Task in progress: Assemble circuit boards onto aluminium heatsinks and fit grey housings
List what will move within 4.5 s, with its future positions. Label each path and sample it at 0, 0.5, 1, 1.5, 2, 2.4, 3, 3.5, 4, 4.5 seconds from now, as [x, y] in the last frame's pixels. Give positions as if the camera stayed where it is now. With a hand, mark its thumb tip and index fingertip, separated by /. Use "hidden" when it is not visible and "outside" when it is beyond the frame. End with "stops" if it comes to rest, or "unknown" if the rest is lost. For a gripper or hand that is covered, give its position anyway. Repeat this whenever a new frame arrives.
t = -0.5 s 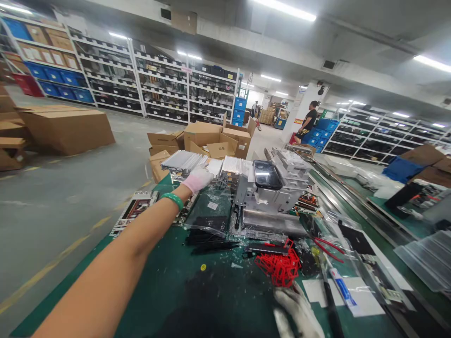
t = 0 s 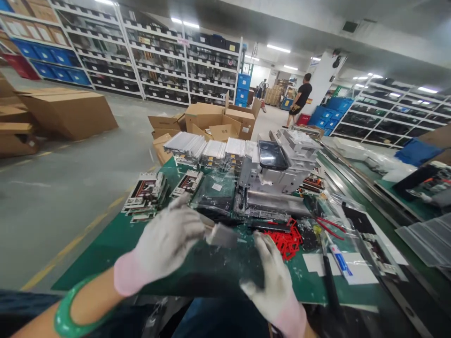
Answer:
aluminium heatsink with yellow strip: [220, 235] [232, 267] [227, 265] [229, 260] [231, 264] stops
thin black strip: hidden hidden hidden [268, 265] [245, 259] [239, 257] [239, 255] [255, 277] [274, 287] [248, 278]
left hand: [193, 230]/[202, 231] [196, 235]/[195, 229] [191, 231]/[186, 237] [240, 305]/[237, 288] [234, 289]/[233, 290] [235, 291]/[234, 289] [233, 291]/[235, 289] [233, 293]/[234, 292] [234, 285]/[235, 286] [226, 288]/[228, 279]
right hand: [245, 280]/[254, 240] [241, 293]/[234, 286] [246, 291]/[245, 283] [258, 278]/[251, 275] [264, 270]/[249, 263] [252, 266]/[246, 267] [250, 262]/[251, 267] [279, 284]/[266, 282] [297, 293]/[286, 292] [266, 284]/[259, 279]

